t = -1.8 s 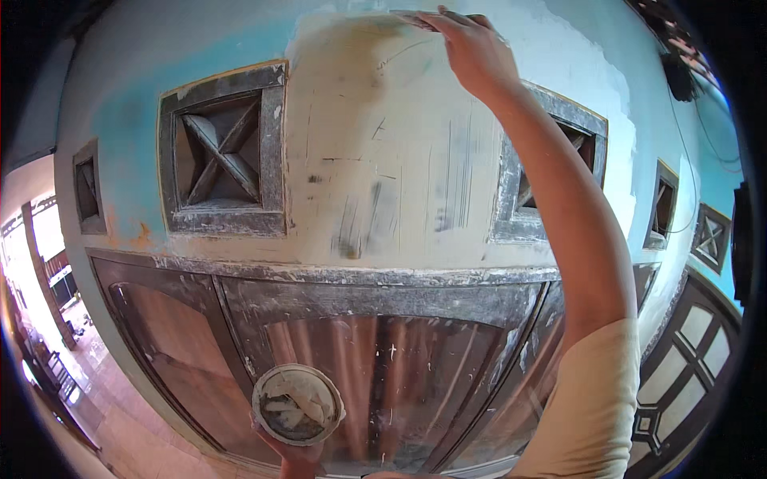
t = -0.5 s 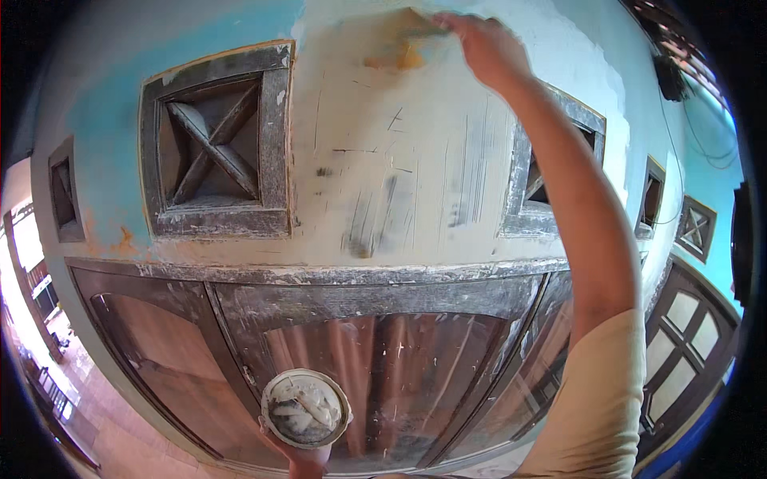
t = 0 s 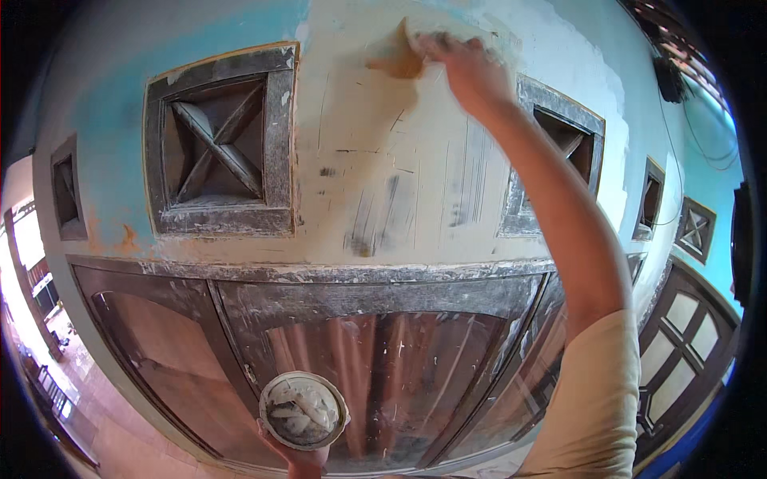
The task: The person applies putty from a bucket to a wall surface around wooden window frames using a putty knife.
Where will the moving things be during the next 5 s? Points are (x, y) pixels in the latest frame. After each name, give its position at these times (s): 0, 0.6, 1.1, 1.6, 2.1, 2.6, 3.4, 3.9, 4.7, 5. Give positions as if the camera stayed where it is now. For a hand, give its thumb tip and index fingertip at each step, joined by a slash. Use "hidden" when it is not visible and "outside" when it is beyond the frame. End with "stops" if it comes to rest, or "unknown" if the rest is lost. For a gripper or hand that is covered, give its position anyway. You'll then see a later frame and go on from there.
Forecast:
round shallow putty container: (303, 411) (297, 425) (303, 434) (302, 436) (308, 432) (293, 440) (301, 445) stops
red putty-covered scraper: (425, 38) (401, 97) (456, 27) (474, 36) (397, 63) (352, 101) (445, 101) (375, 127) (381, 300) (489, 50)
left hand: (260, 424)/(276, 394) (264, 443)/(267, 412) (277, 458)/(267, 424) (293, 460)/(272, 430) (266, 452)/(281, 418) (251, 457)/(264, 428) (254, 458)/(275, 428) (253, 463)/(276, 433) (252, 467)/(266, 435) (258, 468)/(267, 435)
right hand: (448, 64)/(424, 43) (440, 119)/(416, 90) (458, 52)/(432, 32) (482, 65)/(457, 44) (426, 81)/(390, 66) (376, 119)/(345, 106) (456, 144)/(437, 117) (395, 167)/(368, 146) (400, 312)/(372, 301) (505, 70)/(479, 45)

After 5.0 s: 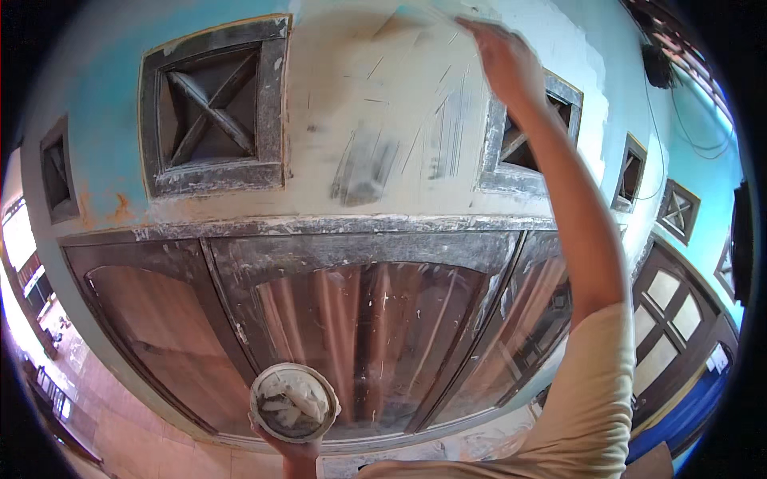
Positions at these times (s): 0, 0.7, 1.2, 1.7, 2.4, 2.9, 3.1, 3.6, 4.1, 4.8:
round shallow putty container: (294, 402) (306, 397) (303, 404) (355, 371) (370, 374) (387, 377) (394, 384) (405, 389) (367, 396) (335, 364)
red putty-covered scraper: (471, 24) (451, 133) (437, 257) (434, 315) (423, 340) (457, 357) (456, 359) (444, 365) (420, 339) (454, 222)
left hand: (254, 424)/(262, 390) (262, 415)/(281, 384) (259, 413)/(276, 387) (301, 375)/(334, 349) (320, 382)/(346, 354) (342, 408)/(347, 364) (368, 398)/(379, 364) (383, 413)/(395, 378) (324, 410)/(343, 382) (290, 372)/(312, 348)
right hand: (485, 41)/(462, 19) (475, 156)/(458, 136) (448, 279)/(440, 261) (447, 329)/(442, 312) (442, 351)/(436, 341) (472, 349)/(463, 335) (471, 351)/(462, 339) (459, 354)/(445, 342) (435, 336)/(424, 320) (473, 236)/(471, 221)

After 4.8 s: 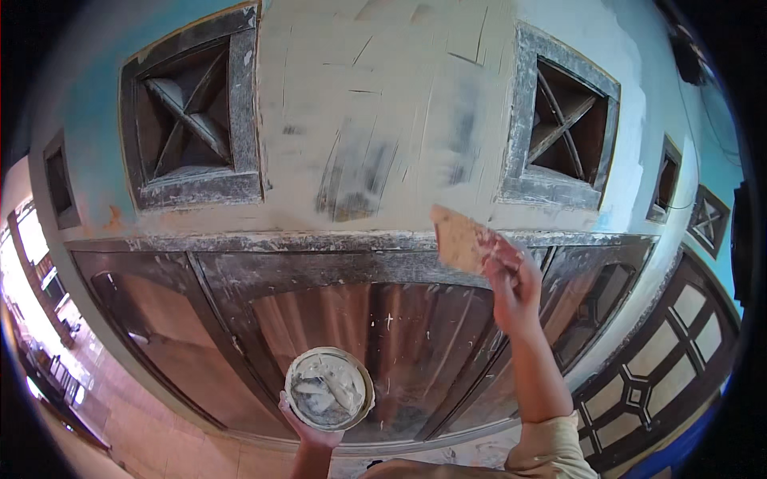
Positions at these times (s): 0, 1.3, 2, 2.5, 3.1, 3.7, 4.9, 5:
round shallow putty container: (328, 388) (304, 380) (301, 386) (303, 388) (312, 387) (307, 389) stops
red putty-covered scraper: (467, 243) (365, 222) (340, 229) (326, 231) (367, 231) (365, 233) (316, 195) (318, 224)
left hand: (280, 394)/(306, 369) (258, 384)/(288, 363) (256, 390)/(284, 368) (256, 402)/(281, 372) (266, 389)/(294, 369) (262, 393)/(290, 371) stops
right hand: (489, 262)/(488, 242) (381, 253)/(352, 232) (356, 262)/(332, 239) (341, 253)/(312, 238) (386, 272)/(358, 251) (385, 251)/(366, 235) (353, 218)/(325, 197) (349, 245)/(322, 227)

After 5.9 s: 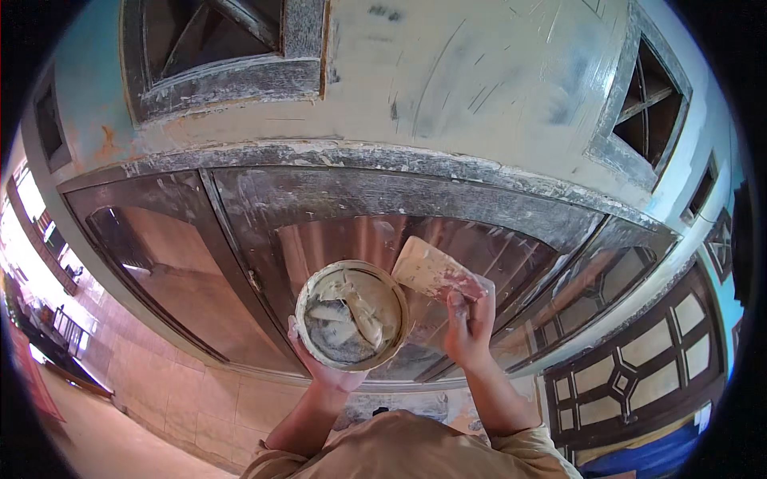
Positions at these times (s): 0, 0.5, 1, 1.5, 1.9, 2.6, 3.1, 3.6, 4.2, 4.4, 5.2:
round shallow putty container: (351, 315) (347, 321) (353, 324) (358, 328) (355, 329) (341, 336) (356, 349) (360, 340) (362, 330) (362, 330) (380, 330)
red putty-covered scraper: (434, 271) (428, 283) (467, 267) (425, 305) (410, 313) (426, 332) (416, 326) (429, 325) (511, 268) (608, 159) (599, 56)
left hand: (291, 319)/(331, 290) (289, 325)/(328, 293) (292, 337)/(321, 298) (298, 338)/(331, 303) (297, 330)/(335, 303) (281, 347)/(319, 302) (330, 350)/(368, 309) (310, 356)/(344, 316) (303, 333)/(337, 305) (300, 337)/(334, 303) (317, 336)/(352, 304)
right hand: (454, 294)/(454, 277) (455, 308)/(448, 288) (484, 288)/(486, 266) (433, 327)/(431, 304) (438, 337)/(422, 315) (452, 323)/(447, 308) (448, 320)/(445, 300) (456, 320)/(452, 300) (531, 280)/(538, 261) (616, 188)/(619, 170) (614, 103)/(603, 66)

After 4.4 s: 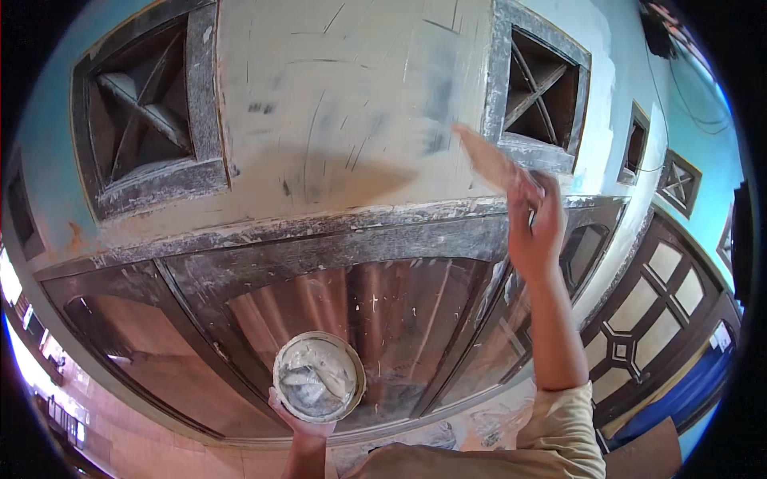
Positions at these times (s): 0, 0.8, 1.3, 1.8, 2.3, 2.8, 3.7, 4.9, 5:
round shallow putty container: (319, 376) (336, 374) (332, 376) (318, 380) (326, 372) (335, 364) (384, 372) (342, 383) (339, 383)
red putty-covered scraper: (495, 164) (466, 70) (460, 55) (419, 262) (402, 316) (378, 348) (431, 348) (459, 174) (474, 175)
left hand: (265, 390)/(290, 358) (281, 388)/(306, 355) (282, 391)/(303, 362) (264, 392)/(288, 362) unknown
right hand: (510, 188)/(510, 170) (493, 108)/(470, 79) (497, 91)/(471, 63) (437, 289)/(422, 264) (418, 330)/(415, 309) (402, 361)/(392, 343) (448, 341)/(440, 331) (468, 202)/(456, 182) (476, 201)/(465, 182)

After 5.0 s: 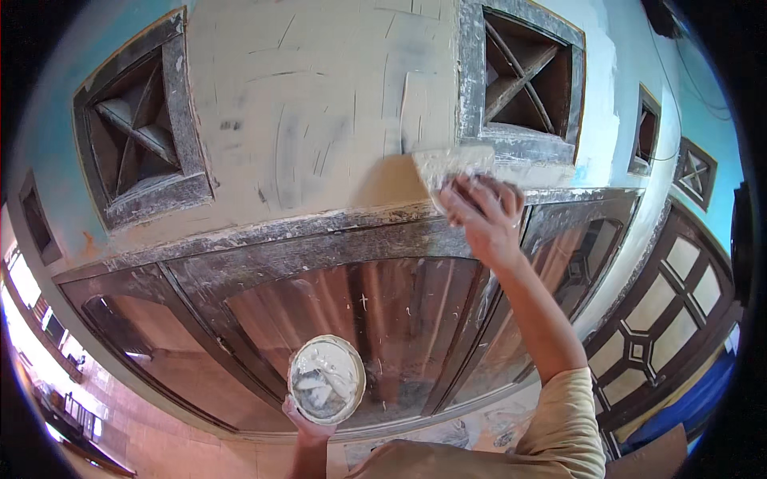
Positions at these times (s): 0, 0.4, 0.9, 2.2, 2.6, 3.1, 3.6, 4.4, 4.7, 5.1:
round shallow putty container: (326, 380) (323, 378) (332, 371) (390, 406) (401, 408) (392, 409) (362, 399) (364, 406) (367, 408) (377, 408)
red putty-covered scraper: (452, 171) (410, 177) (423, 299) (459, 345) (429, 381) (423, 374) (433, 394) (412, 413) (413, 412) (430, 394)
left hand: (280, 395)/(302, 361) (276, 394)/(296, 360) (279, 380)/(308, 351) (348, 416)/(364, 398) (382, 420)/(373, 398) (375, 422)/(364, 401) (349, 420)/(332, 402) (362, 441)/(342, 429) (364, 445)/(349, 432) (372, 438)/(357, 423)
right hand: (457, 198)/(440, 179) (431, 214)/(402, 192) (441, 312)/(440, 291) (475, 346)/(467, 338) (460, 375)/(452, 367) (444, 374)/(440, 365) (450, 379)/(447, 375) (429, 401)/(416, 387) (430, 399)/(418, 385) (445, 382)/(435, 370)

